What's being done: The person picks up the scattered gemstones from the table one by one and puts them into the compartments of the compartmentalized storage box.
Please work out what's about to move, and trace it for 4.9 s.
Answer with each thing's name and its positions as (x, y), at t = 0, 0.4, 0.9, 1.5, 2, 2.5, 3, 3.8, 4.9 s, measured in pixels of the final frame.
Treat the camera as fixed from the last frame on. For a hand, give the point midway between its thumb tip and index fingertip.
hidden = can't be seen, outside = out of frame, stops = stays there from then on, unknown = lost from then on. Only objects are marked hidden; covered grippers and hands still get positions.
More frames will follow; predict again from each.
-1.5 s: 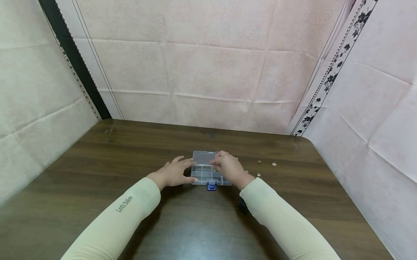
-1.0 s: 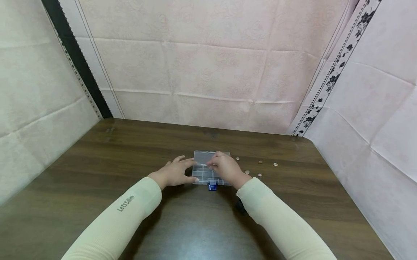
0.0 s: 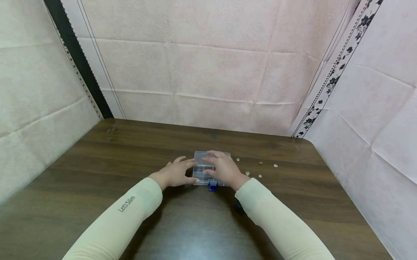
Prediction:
right hand: (201, 166) (205, 163) (215, 163) (227, 160) (237, 157) (245, 160) (252, 165) (255, 169) (255, 175)

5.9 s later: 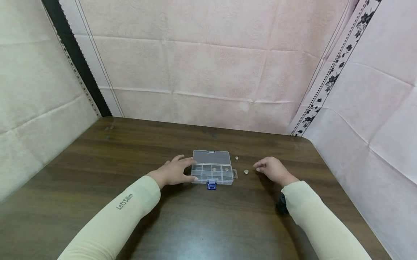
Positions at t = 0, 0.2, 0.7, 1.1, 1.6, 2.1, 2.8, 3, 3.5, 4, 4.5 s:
small white gemstone: (255, 168) (254, 166) (248, 162) (241, 160) (231, 158) (221, 157) (208, 158) (205, 159) (199, 162) (196, 165) hidden
right hand: (254, 169) (253, 166) (248, 163) (240, 161) (229, 160) (219, 159) (206, 161) (204, 162) (197, 165) (195, 168) (193, 163)

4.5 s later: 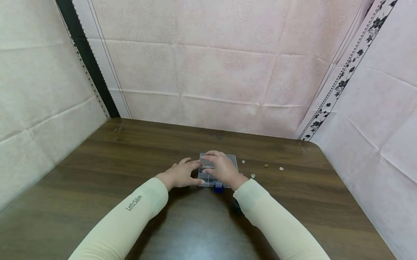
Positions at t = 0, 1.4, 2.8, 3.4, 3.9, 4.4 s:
right hand: (201, 165) (230, 157) (249, 163) (249, 168) (248, 171) (248, 174)

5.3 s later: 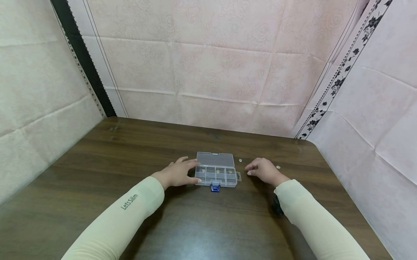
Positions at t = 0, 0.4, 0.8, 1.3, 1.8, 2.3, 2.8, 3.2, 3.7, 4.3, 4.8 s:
pale heart-shaped gemstone: (248, 172) (248, 169) (244, 167) (238, 169) (233, 171) (231, 174) (230, 176) (230, 178) (230, 180) stops
right hand: (245, 172) (245, 168) (241, 167) (236, 170) (232, 174) (230, 177) (229, 179) (226, 178) (226, 172) (233, 167) (240, 162)

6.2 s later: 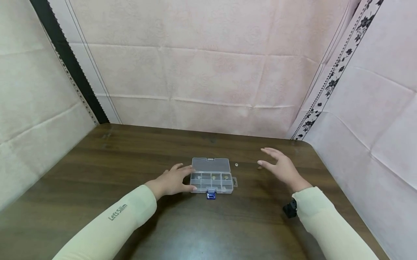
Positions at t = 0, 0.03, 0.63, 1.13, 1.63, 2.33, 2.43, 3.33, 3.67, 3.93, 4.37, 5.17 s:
round white gemstone: (274, 170) (274, 170) (274, 170) (274, 170) (274, 170) (274, 170) (274, 169) (273, 168) (272, 166) (270, 161) (265, 160) (254, 163)

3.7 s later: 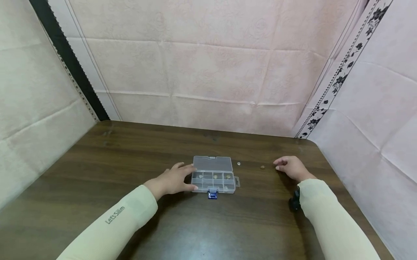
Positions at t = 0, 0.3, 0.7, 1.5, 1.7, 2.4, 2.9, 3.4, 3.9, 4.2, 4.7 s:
round white gemstone: (276, 165) (273, 161) (268, 159) (257, 163) (253, 164) (235, 172) (226, 173) (220, 175) (217, 176) (217, 177) (221, 184)
right hand: (274, 167) (271, 162) (266, 160) (255, 163) (252, 164) (235, 174) (224, 175) (218, 177) (217, 179) (216, 180) (215, 172)

